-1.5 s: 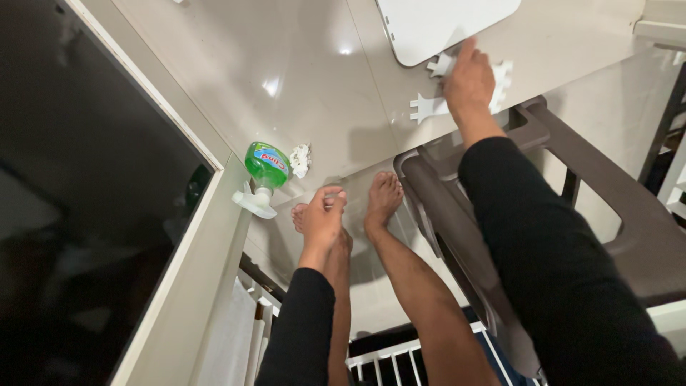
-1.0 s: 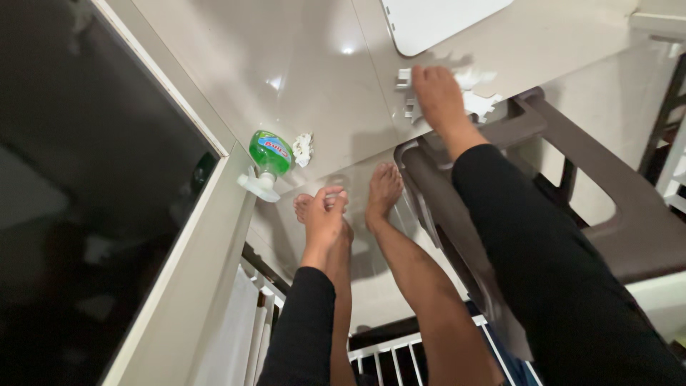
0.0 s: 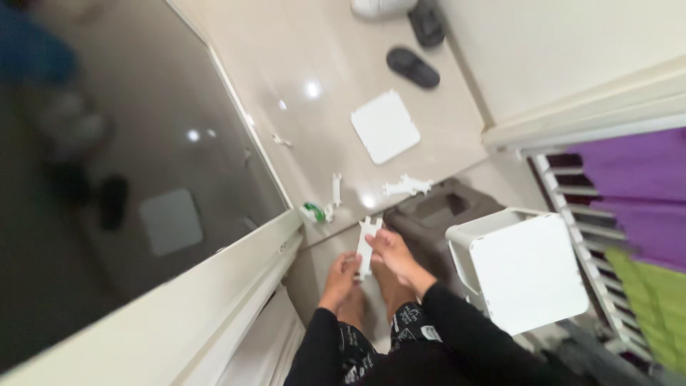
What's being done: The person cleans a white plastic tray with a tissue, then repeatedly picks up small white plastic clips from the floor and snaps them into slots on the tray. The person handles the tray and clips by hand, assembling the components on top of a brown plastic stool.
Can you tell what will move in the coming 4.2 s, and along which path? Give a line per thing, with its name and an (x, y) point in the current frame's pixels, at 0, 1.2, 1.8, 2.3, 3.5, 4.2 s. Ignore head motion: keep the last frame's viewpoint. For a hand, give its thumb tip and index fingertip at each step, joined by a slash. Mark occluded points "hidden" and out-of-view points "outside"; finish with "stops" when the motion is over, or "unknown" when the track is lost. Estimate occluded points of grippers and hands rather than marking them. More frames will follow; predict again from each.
white plastic clip with pronged ends: (367, 248) (447, 366) outside outside outside outside
left hand: (359, 258)/(359, 256) (438, 366)/(436, 351) outside outside outside outside
right hand: (369, 240)/(368, 245) outside outside outside outside outside

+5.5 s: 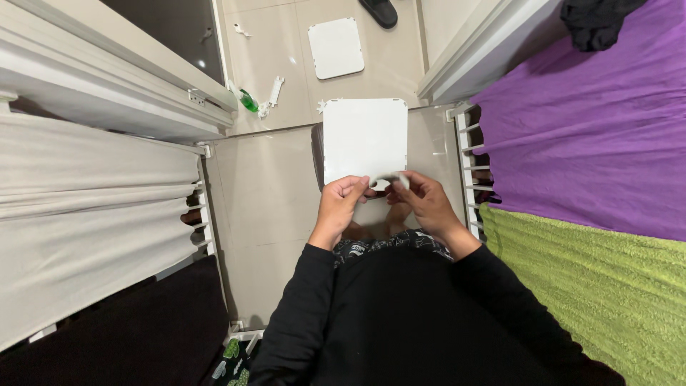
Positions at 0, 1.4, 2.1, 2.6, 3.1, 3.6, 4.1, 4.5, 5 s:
white plastic clip with pronged ends: (387, 181) (401, 117) (400, 106) (396, 95) (387, 109) (390, 108) (399, 98) (393, 107) (388, 98)
left hand: (368, 180)/(375, 186) (396, 94)/(397, 99) (391, 86)/(390, 93) (390, 81)/(386, 86) (386, 89)/(382, 94) (386, 87)/(380, 93) (383, 88)/(383, 89) (386, 100)/(385, 89) (385, 94)/(383, 89)
right hand: (397, 185)/(387, 180) (410, 103)/(412, 97) (411, 93)/(412, 91) (404, 103)/(405, 99) (403, 96)/(407, 88) (403, 92)/(405, 82) (405, 104)/(401, 80) (402, 98)/(402, 84) (399, 92)/(403, 92)

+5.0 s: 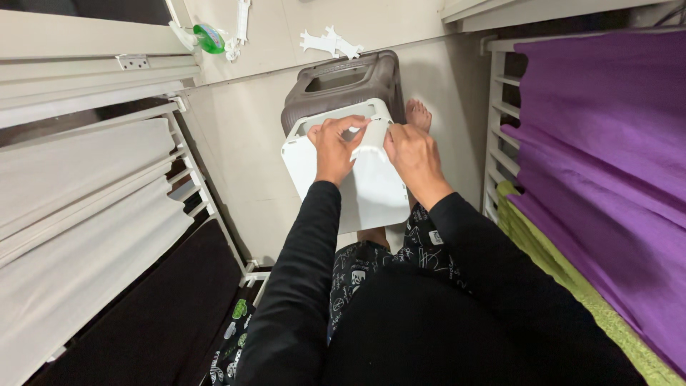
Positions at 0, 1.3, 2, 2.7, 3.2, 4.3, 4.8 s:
white plastic clip with pronged ends: (372, 140) (373, 140) (374, 139) (373, 132) (378, 138) (391, 149) (374, 171)
left hand: (369, 132)/(366, 125) (366, 130)/(365, 121) (368, 131)/(365, 120) (366, 128)/(363, 121) (369, 129)/(364, 121) (365, 151)/(344, 135) (358, 185)/(357, 175)
right hand: (387, 134)/(394, 135) (390, 129)/(394, 122) (391, 126)/(393, 119) (387, 124)/(388, 116) (390, 122)/(390, 112) (401, 171)/(405, 143) (398, 171)/(404, 131)

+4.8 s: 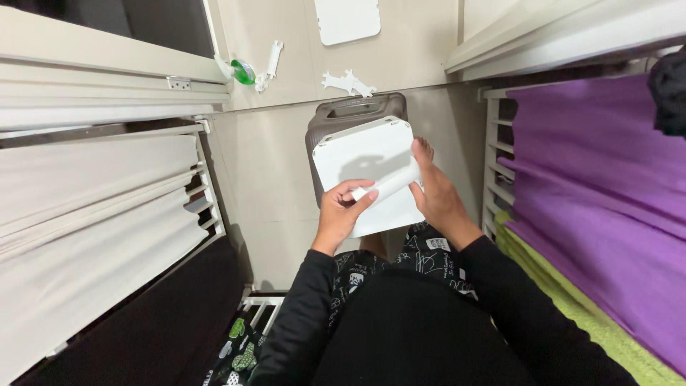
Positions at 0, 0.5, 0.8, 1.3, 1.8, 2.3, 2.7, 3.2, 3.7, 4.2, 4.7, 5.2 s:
white plastic clip with pronged ends: (388, 183) (400, 173) (415, 176) (405, 152) (401, 153) (397, 151) (395, 145) (406, 139) (417, 132) (375, 165) (348, 165) (345, 159)
left hand: (373, 195)/(372, 187) (374, 184)/(380, 183) (381, 150)/(375, 143) (392, 150)/(381, 127) (393, 140)/(382, 128) (390, 142)/(383, 128) (389, 140)/(387, 130) (393, 138)/(386, 135) (390, 140)/(378, 126) (337, 171)/(319, 155) (333, 169)/(326, 150) (335, 164)/(328, 150)
right hand: (410, 184)/(417, 147) (417, 164)/(419, 154) (422, 150)/(423, 142) (414, 145)/(416, 134) (413, 134)/(416, 133) (410, 136)/(413, 133) (409, 135)/(413, 131) (414, 141)/(416, 129) (416, 135)/(419, 128) (364, 151)/(359, 143) (338, 150)/(332, 145) (343, 151)/(333, 144)

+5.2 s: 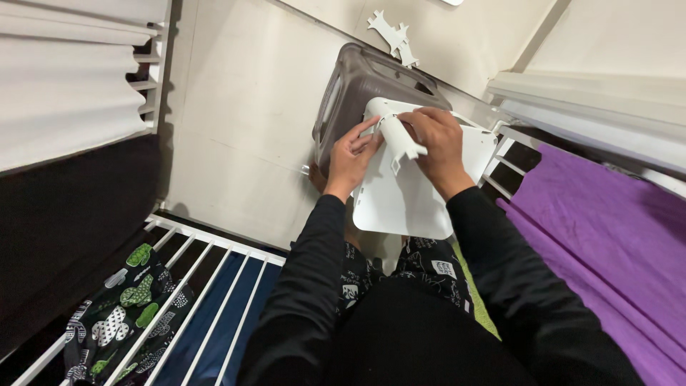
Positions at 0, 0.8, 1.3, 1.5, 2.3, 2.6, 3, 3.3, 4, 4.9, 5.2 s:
white plastic clip with pronged ends: (398, 139) (401, 139) (417, 147) (426, 155) (301, 182) (285, 195) (307, 189) (300, 158) (393, 204) (450, 231) (471, 215)
white square plastic tray rack: (418, 174) (419, 171) (421, 172) (424, 169) (408, 161) stops
left hand: (382, 138)/(377, 117) (382, 135)/(377, 118) (385, 143)/(373, 121) (378, 138)/(367, 119) (222, 185)/(246, 170) (197, 192)/(229, 173) (262, 217)/(269, 161) (301, 203)/(307, 188) (314, 202)/(336, 200) (428, 215)/(430, 205) (462, 188)/(465, 182)
right hand: (404, 131)/(402, 118) (401, 128)/(403, 117) (406, 129)/(409, 114) (407, 133)/(412, 118) (351, 242)/(359, 200) (363, 239)/(353, 207) (355, 231)/(342, 224) (346, 229)/(321, 225) (357, 243)/(360, 230) (460, 242)/(466, 229) (485, 208)/(477, 194)

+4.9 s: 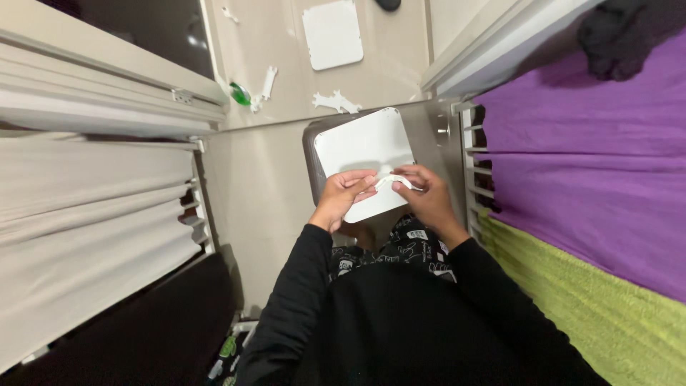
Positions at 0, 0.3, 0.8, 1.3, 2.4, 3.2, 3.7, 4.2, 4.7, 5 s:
white plastic clip with pronged ends: (391, 180) (414, 167) (415, 144) (409, 137) (401, 127) (413, 133) (412, 142) (389, 160) (366, 164) (358, 161)
left hand: (370, 179)/(374, 174) (393, 153)/(396, 149) (395, 125)/(398, 124) (394, 115)/(394, 114) (390, 108)/(387, 111) (394, 117)/(392, 122) (388, 132)/(389, 135) (370, 161)/(366, 158) (345, 169)/(343, 166) (338, 167)/(337, 166)
right hand: (396, 182)/(398, 172) (420, 157)/(412, 152) (418, 128)/(414, 117) (415, 117)/(414, 113) (412, 114)/(412, 114) (417, 119)/(415, 124) (408, 118)/(408, 117) (376, 141)/(376, 139) (349, 149)/(349, 147) (341, 146)/(343, 145)

